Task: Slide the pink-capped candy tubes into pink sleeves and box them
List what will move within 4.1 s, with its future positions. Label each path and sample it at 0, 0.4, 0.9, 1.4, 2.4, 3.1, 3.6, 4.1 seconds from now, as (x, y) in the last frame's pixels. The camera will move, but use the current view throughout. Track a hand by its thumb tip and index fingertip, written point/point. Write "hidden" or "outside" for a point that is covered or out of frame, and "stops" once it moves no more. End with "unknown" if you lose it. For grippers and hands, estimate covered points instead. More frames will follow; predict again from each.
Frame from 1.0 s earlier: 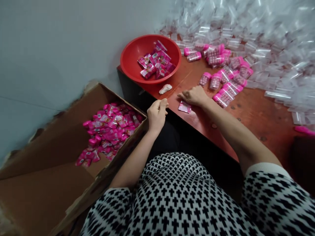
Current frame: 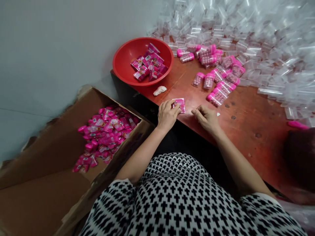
pink printed sleeve: (179, 105) (181, 107) (179, 105) (186, 111) (180, 112) (187, 110) (190, 111) (188, 115)
pink-capped candy tube: (214, 100) (214, 100) (214, 100) (214, 100) (196, 125) (192, 124) (194, 121) (190, 123)
left hand: (181, 111)/(181, 106) (181, 107)/(181, 105) (180, 106)/(181, 103) (188, 112)/(186, 113) (179, 108)/(178, 111) (193, 114)/(189, 116) (197, 118)/(195, 121) (195, 121)/(192, 125)
right hand: (193, 110)/(197, 116) (187, 107)/(192, 113) (184, 106)/(189, 105) (189, 106)/(190, 106) (198, 129)/(195, 132) (192, 127)/(188, 128) (194, 127)/(191, 128) (195, 128)/(195, 125)

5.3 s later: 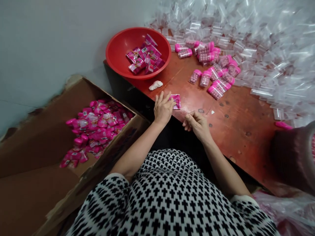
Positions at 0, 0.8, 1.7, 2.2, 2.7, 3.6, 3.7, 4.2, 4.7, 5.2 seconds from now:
pink printed sleeve: (175, 102) (181, 110) (177, 108) (180, 103) (184, 103) hidden hidden hidden hidden hidden
pink-capped candy tube: (215, 92) (215, 92) (184, 118) (183, 117) (185, 117) hidden hidden hidden hidden hidden
pink printed sleeve: hidden (174, 102) (174, 102) (174, 102) (174, 102) (174, 102) (174, 102) (174, 102) (178, 108) (173, 109)
left hand: (175, 104)/(175, 100) (183, 110)/(180, 111) (174, 100)/(175, 104) (185, 107)/(182, 109) (188, 109)/(186, 115) (114, 107)/(130, 100) (139, 102)/(142, 96) (175, 103)/(175, 101) (177, 106)/(177, 107) (173, 105)/(171, 110)
right hand: (186, 115)/(187, 120) (191, 101)/(192, 101) (187, 118)/(184, 120) (186, 117)/(184, 117) (188, 116)/(186, 115) (184, 111)/(185, 115) (187, 110)/(186, 114) (189, 105)/(189, 110) (178, 105)/(181, 99) (202, 79)/(208, 80)

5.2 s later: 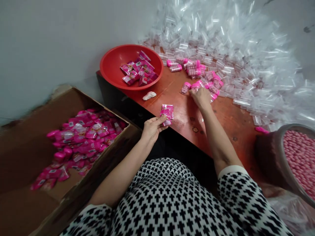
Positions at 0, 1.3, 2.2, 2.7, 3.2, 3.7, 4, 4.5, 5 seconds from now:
pink printed sleeve: (166, 118) (172, 113) (173, 116) (173, 117) (168, 119) (168, 119) stops
pink-capped candy tube: (195, 87) (176, 123) (176, 127) (176, 127) (173, 128) (174, 129) (171, 129) stops
left hand: (167, 115)/(165, 119) (177, 117)/(175, 121) (176, 122)/(178, 125) (172, 125)/(173, 125) (172, 122)/(173, 128) (171, 127)/(175, 132) (166, 119)/(167, 125) (171, 124)/(171, 131) (168, 128)/(172, 133)
right hand: (191, 91)/(197, 92) (175, 128)/(176, 127) (178, 127)/(177, 130) (178, 128)/(177, 130) (174, 130)/(174, 131) (177, 130)/(177, 135) (173, 132)/(173, 133) (173, 131)/(173, 132) (174, 132)/(173, 135)

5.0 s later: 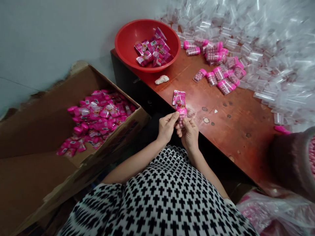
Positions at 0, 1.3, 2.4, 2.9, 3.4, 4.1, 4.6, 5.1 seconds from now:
pink printed sleeve: (181, 102) (180, 102) (176, 106) (182, 101) (180, 104) (177, 110) (174, 108) (176, 110)
pink-capped candy tube: (182, 116) (181, 117) (178, 119) (182, 115) (181, 117) (178, 120) stops
left hand: (180, 113)/(183, 119) (176, 114)/(177, 115) (172, 116)/(173, 119) (172, 112)/(176, 114) (181, 114)/(182, 119) (182, 118)/(181, 125) (172, 111)/(173, 111) (179, 108)/(177, 110)
right hand: (185, 118)/(184, 122) (182, 119)/(182, 121) (180, 119)/(179, 122) (184, 118)/(183, 120) (181, 121)/(183, 122) (181, 123)/(180, 128) (180, 123)/(179, 125) (180, 123)/(180, 121)

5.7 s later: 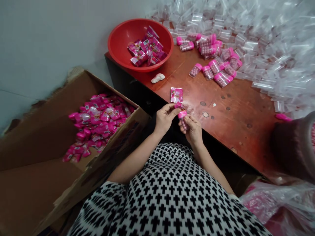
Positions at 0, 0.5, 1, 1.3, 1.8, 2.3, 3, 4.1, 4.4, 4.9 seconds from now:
pink printed sleeve: (179, 106) (175, 108) (179, 104) (178, 104) (175, 101) (170, 107) (178, 102) (176, 104) (176, 102) (174, 107)
pink-capped candy tube: (183, 119) (180, 120) (181, 115) (180, 115) (177, 116) (177, 119) (180, 115) (177, 116) (178, 116) (178, 119)
left hand: (180, 109)/(180, 107) (177, 109)/(177, 109) (180, 111)/(180, 114) (181, 112)/(181, 115) (171, 108)/(176, 113) (172, 111)/(176, 120) (173, 111)/(175, 110) (171, 115)/(172, 116) (172, 115)/(173, 117) (176, 112)/(173, 113)

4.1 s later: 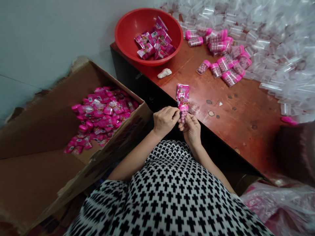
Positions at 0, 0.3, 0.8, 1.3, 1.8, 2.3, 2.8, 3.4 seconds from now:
pink printed sleeve: (183, 100) (183, 99) (181, 104) (177, 109) (179, 102) (195, 43) hidden hidden
pink-capped candy tube: (184, 113) (184, 113) (184, 116) (180, 119) (183, 116) (196, 60) hidden hidden
left hand: (177, 112)/(178, 113) (178, 111)/(179, 114) (183, 109)/(179, 110) (180, 107)/(178, 113) (183, 108)/(180, 113) (177, 103)/(177, 104) (173, 98)/(176, 92) (183, 92)/(183, 89)
right hand: (187, 115)/(186, 116) (187, 116)/(186, 116) (188, 116)/(186, 117) (185, 119)/(183, 120) (186, 118)/(185, 117) (198, 59)/(197, 65) (181, 42)/(180, 41) (196, 88)/(192, 89)

